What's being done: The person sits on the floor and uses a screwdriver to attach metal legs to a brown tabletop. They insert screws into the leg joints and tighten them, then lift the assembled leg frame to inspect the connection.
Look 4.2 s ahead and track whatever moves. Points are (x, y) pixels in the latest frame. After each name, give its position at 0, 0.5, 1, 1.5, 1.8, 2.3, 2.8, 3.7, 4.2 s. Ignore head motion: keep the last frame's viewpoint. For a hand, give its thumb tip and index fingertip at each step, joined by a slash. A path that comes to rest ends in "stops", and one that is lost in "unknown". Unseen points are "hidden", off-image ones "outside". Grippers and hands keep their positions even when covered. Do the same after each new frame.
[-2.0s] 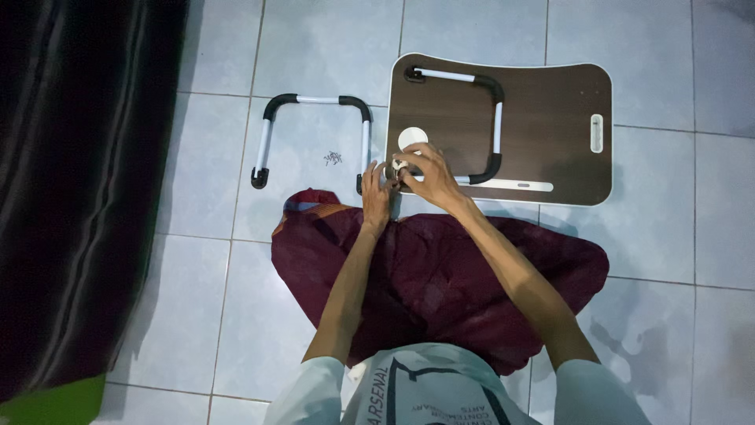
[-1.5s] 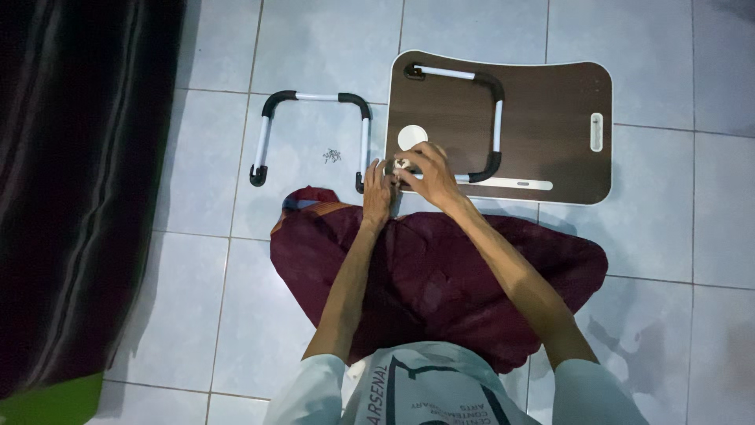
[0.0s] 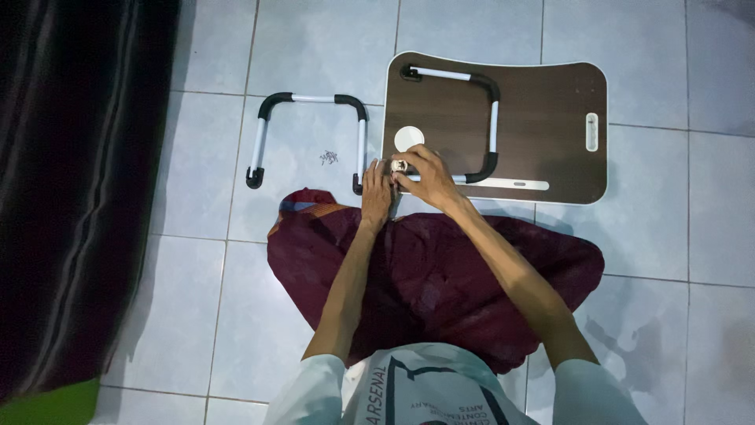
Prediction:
right hand: (397, 179)/(397, 159) (395, 177)/(392, 161) (400, 172)/(399, 156) (401, 177)/(393, 160) (400, 176)/(396, 157) (397, 173)/(398, 157) (409, 167)/(396, 154) (396, 177)/(399, 157) (404, 173)/(396, 159)

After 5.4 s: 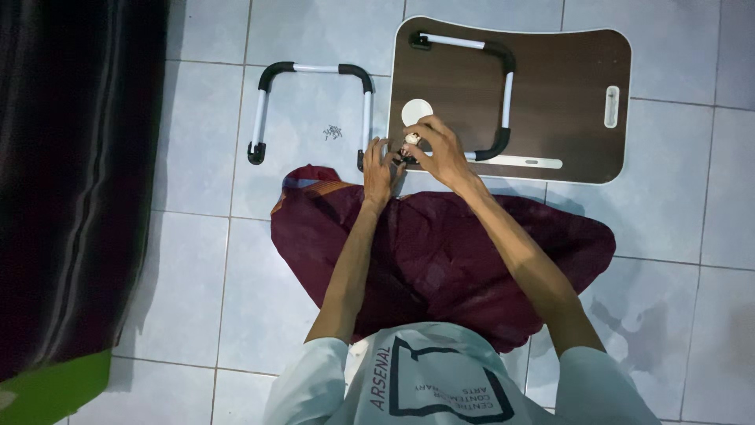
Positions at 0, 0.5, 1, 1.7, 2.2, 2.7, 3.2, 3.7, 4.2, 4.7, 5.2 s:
red-and-white handled screwdriver: (410, 143) (407, 143) (406, 143) (413, 136) (417, 135) (436, 142) (435, 146) (434, 145) (439, 145) (446, 145) (455, 144)
left hand: (402, 166)/(397, 155) (400, 163)/(397, 155) (398, 162)/(391, 148) (401, 161)/(395, 156) (397, 158)/(387, 141) (396, 157)/(389, 144) (398, 156)/(393, 150) (398, 156)/(394, 147) (398, 157)/(399, 154) (393, 155)/(399, 153) (395, 151)/(405, 148)
right hand: (407, 147)/(407, 132) (406, 152)/(404, 132) (405, 155)/(405, 133) (413, 140)/(416, 121) (424, 136)/(424, 115) (450, 147)/(449, 128) (449, 152)/(449, 139) (448, 148)/(449, 131) (431, 155)/(430, 147) (432, 154)/(430, 140) (399, 155)/(398, 143)

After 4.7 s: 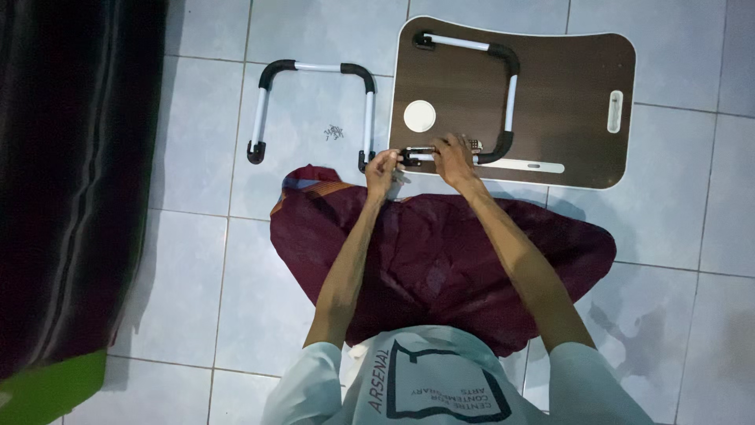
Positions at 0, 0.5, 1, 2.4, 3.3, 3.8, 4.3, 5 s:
left hand: (395, 155)/(400, 153) (397, 151)/(407, 148) (400, 136)/(413, 130) (377, 115)/(399, 94) (336, 141)/(340, 136) (341, 154)/(333, 143) (343, 153)/(335, 139) (343, 151)/(332, 135)
right hand: (434, 155)/(432, 141) (402, 155)/(401, 143) (412, 134)/(409, 128) (400, 146)/(404, 143) (348, 140)/(352, 138) (345, 141)/(346, 138) (343, 141)/(343, 137) (345, 142)/(342, 124)

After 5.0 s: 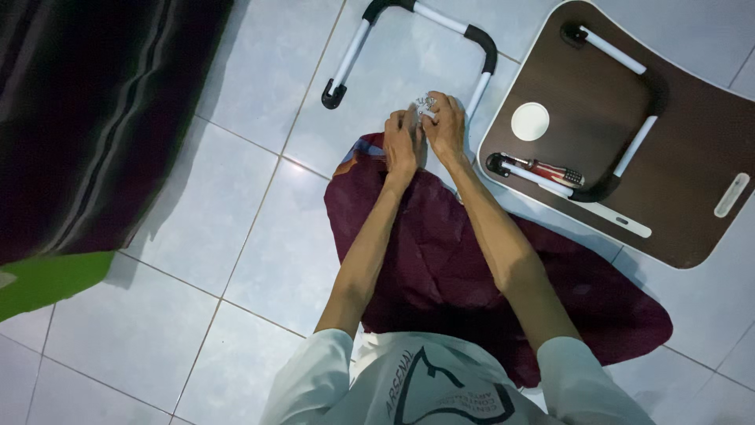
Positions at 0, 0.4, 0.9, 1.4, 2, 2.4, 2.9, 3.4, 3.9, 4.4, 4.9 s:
left hand: (418, 126)/(414, 104) (419, 121)/(413, 106) (418, 114)/(412, 102) (414, 119)/(400, 82) (412, 118)/(415, 98) (415, 111)/(415, 104) (415, 122)/(409, 105) (413, 121)/(408, 108) (412, 118)/(412, 108) (410, 120)/(407, 100) (489, 167)/(495, 151)
right hand: (425, 117)/(431, 96) (427, 118)/(433, 97) (430, 119)/(428, 101) (428, 124)/(434, 85) (429, 120)/(426, 91) (428, 111)/(426, 103) (428, 117)/(423, 103) (428, 114)/(429, 96) (425, 114)/(421, 107) (430, 121)/(425, 105) (509, 161)/(515, 143)

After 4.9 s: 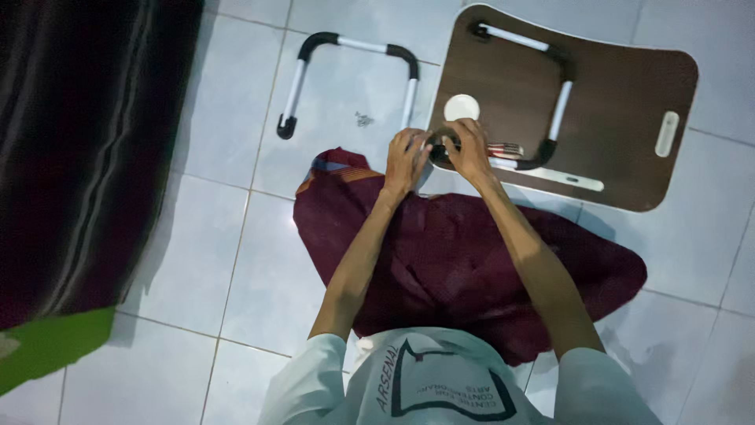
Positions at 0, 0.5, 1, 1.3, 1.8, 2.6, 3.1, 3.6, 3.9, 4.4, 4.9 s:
red-and-white handled screwdriver: (494, 149) (475, 145) (474, 148) (478, 144) (478, 144) (468, 146) (460, 151) (467, 149) stops
left hand: (428, 148)/(428, 133) (446, 168)/(449, 143) (439, 167)/(439, 134) (442, 170)/(447, 137) (432, 178)/(453, 144) (442, 178)/(447, 142) (445, 175)/(440, 140) (443, 174)/(430, 132) (445, 174)/(429, 132) (455, 172)/(449, 142) (466, 163)/(466, 135)
right hand: (446, 141)/(447, 124) (478, 155)/(485, 139) (485, 152)/(494, 141) (488, 138)/(498, 124) (480, 142)/(491, 125) (461, 156)/(469, 127) (466, 162)/(455, 138) (466, 160)/(470, 130) (472, 161)/(468, 132) (460, 154)/(461, 135) (459, 153)/(471, 144)

